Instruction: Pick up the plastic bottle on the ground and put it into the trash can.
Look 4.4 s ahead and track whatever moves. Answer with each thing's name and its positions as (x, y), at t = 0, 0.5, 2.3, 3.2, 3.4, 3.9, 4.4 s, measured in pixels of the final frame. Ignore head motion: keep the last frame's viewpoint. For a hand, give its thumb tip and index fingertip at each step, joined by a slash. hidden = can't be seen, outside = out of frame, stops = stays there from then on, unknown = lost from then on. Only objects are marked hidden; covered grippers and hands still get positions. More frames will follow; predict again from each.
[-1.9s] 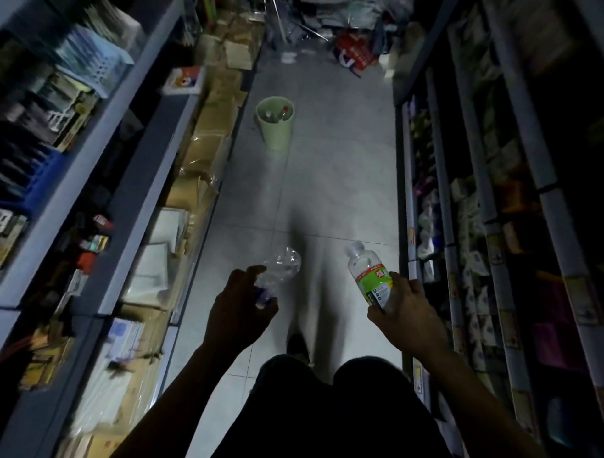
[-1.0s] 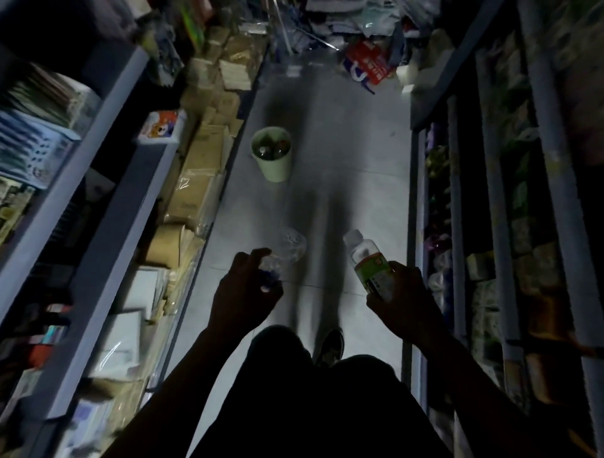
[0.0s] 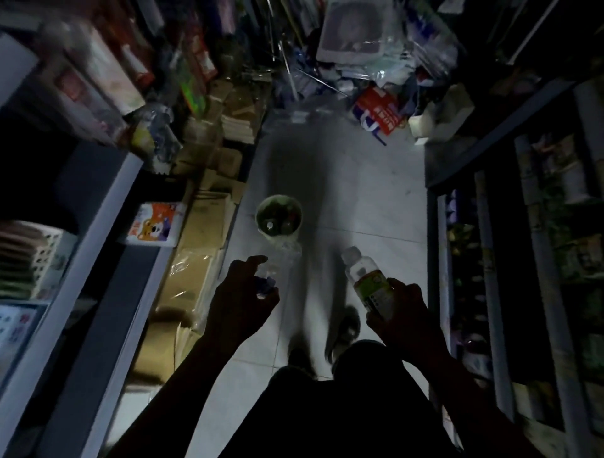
clear plastic bottle with blue label: (275, 269) (286, 175) (269, 196) (267, 179) (267, 179) hidden hidden
clear plastic bottle with green label: (371, 286) (360, 210) (283, 206) (285, 209) (285, 209) (285, 209) hidden
left hand: (277, 290)/(265, 257) (291, 197)/(276, 172) (270, 197)/(262, 199) (263, 150)/(251, 156) (261, 165)/(248, 175) (306, 291)/(299, 311) (412, 399)/(409, 425)
right hand: (366, 314)/(386, 283) (360, 211)/(372, 193) (287, 199)/(293, 202) (289, 142)/(284, 135) (281, 147)/(273, 142) (301, 233)/(280, 235) (342, 316)/(316, 323)

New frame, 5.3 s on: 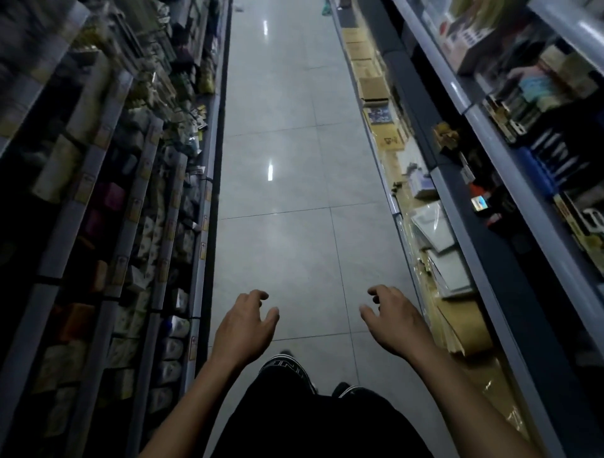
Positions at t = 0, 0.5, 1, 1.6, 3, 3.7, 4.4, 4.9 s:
left hand: (275, 304)/(266, 291) (234, 209)/(229, 206) (258, 126)/(255, 126) (279, 70)/(274, 73) outside outside outside outside
right hand: (362, 302)/(369, 287) (309, 197)/(316, 190) (325, 144)/(333, 143) (338, 65)/(342, 67) outside outside outside outside

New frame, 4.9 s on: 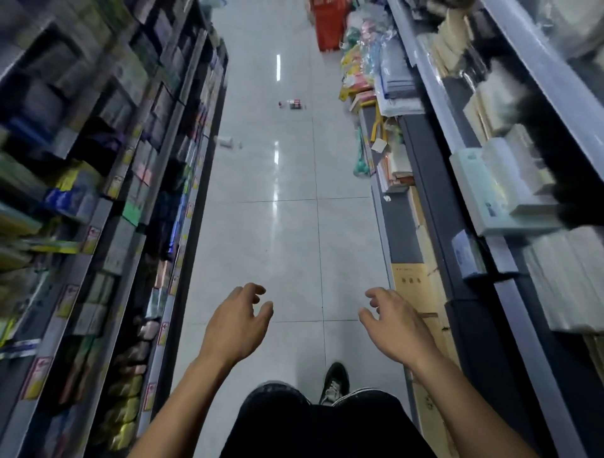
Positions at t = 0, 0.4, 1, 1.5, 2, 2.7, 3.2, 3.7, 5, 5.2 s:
left hand: (268, 299)/(263, 287) (233, 232)/(229, 228) (220, 125)/(220, 125) (251, 66)/(251, 68) (243, 42)/(241, 46) outside/(235, 2) outside outside (275, 82)/(274, 84) (275, 98)/(274, 100)
right hand: (362, 304)/(366, 288) (316, 205)/(321, 197) (287, 127)/(296, 127) (309, 75)/(315, 78) (294, 32)/(298, 35) outside/(286, 4) outside outside (290, 81)/(291, 80) (290, 96)/(290, 92)

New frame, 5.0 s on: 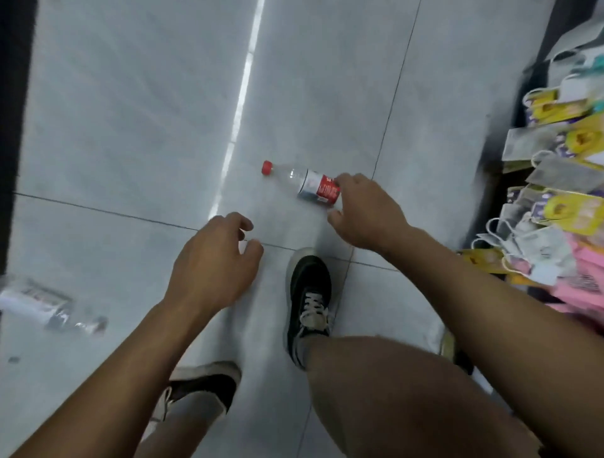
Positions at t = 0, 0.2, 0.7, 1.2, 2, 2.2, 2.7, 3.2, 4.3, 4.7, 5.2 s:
clear plastic bottle with red cap: (311, 185) (304, 180) (253, 186) (163, 220) (156, 233) (164, 240) hidden hidden hidden hidden hidden
plastic bottle with white label and red characters: (42, 306) (42, 306) (42, 306) (26, 296) (83, 266) (45, 285) hidden hidden hidden hidden hidden
left hand: (253, 237)/(249, 222) (247, 222)/(243, 211) (192, 210)/(188, 200) (75, 280)/(34, 280) (100, 290)/(31, 282) (42, 330)/outside unknown
right hand: (330, 209)/(337, 182) (309, 199)/(314, 168) (243, 204)/(244, 169) (149, 246)/(141, 212) (142, 270)/(133, 224) (134, 298)/(130, 234) unknown

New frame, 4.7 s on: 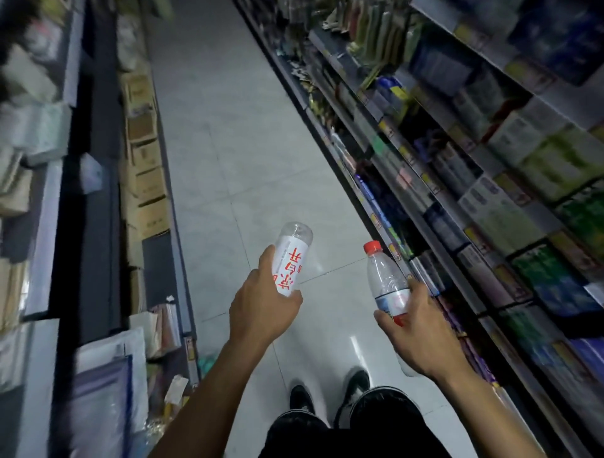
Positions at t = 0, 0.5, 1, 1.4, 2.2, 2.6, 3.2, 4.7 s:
clear plastic bottle with red cap: (392, 294) (371, 235) (298, 174) (255, 132) (261, 66) (235, 35) (216, 8) outside
plastic bottle with white label and red characters: (290, 263) (287, 224) (214, 188) (164, 129) (195, 34) (174, 18) outside outside
left hand: (302, 289)/(270, 247) (300, 253)/(262, 223) (235, 218)/(199, 200) (190, 163)/(158, 145) (210, 71)/(189, 53) (191, 53)/(166, 39) (172, 20)/(155, 9) outside
right hand: (377, 312)/(406, 285) (362, 249)/(378, 226) (292, 185)/(302, 164) (248, 142)/(261, 127) (259, 70)/(267, 63) (236, 40)/(239, 35) (214, 11)/(221, 4) outside

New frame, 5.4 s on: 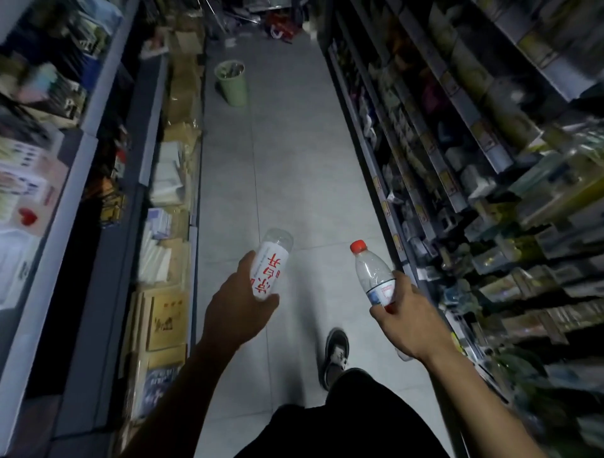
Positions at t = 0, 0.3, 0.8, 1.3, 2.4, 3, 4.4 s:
clear plastic bottle with red cap: (378, 287) (365, 205) (308, 125) (292, 77) outside outside outside
plastic bottle with white label and red characters: (270, 268) (269, 211) (225, 154) (222, 77) (236, 7) outside outside
left hand: (281, 295)/(254, 253) (279, 234)/(251, 198) (238, 166)/(207, 142) (228, 90)/(208, 68) (245, 16)/(224, 1) outside outside
right hand: (376, 303)/(392, 272) (362, 217)/(374, 193) (307, 135)/(314, 116) (290, 84)/(301, 70) outside outside outside

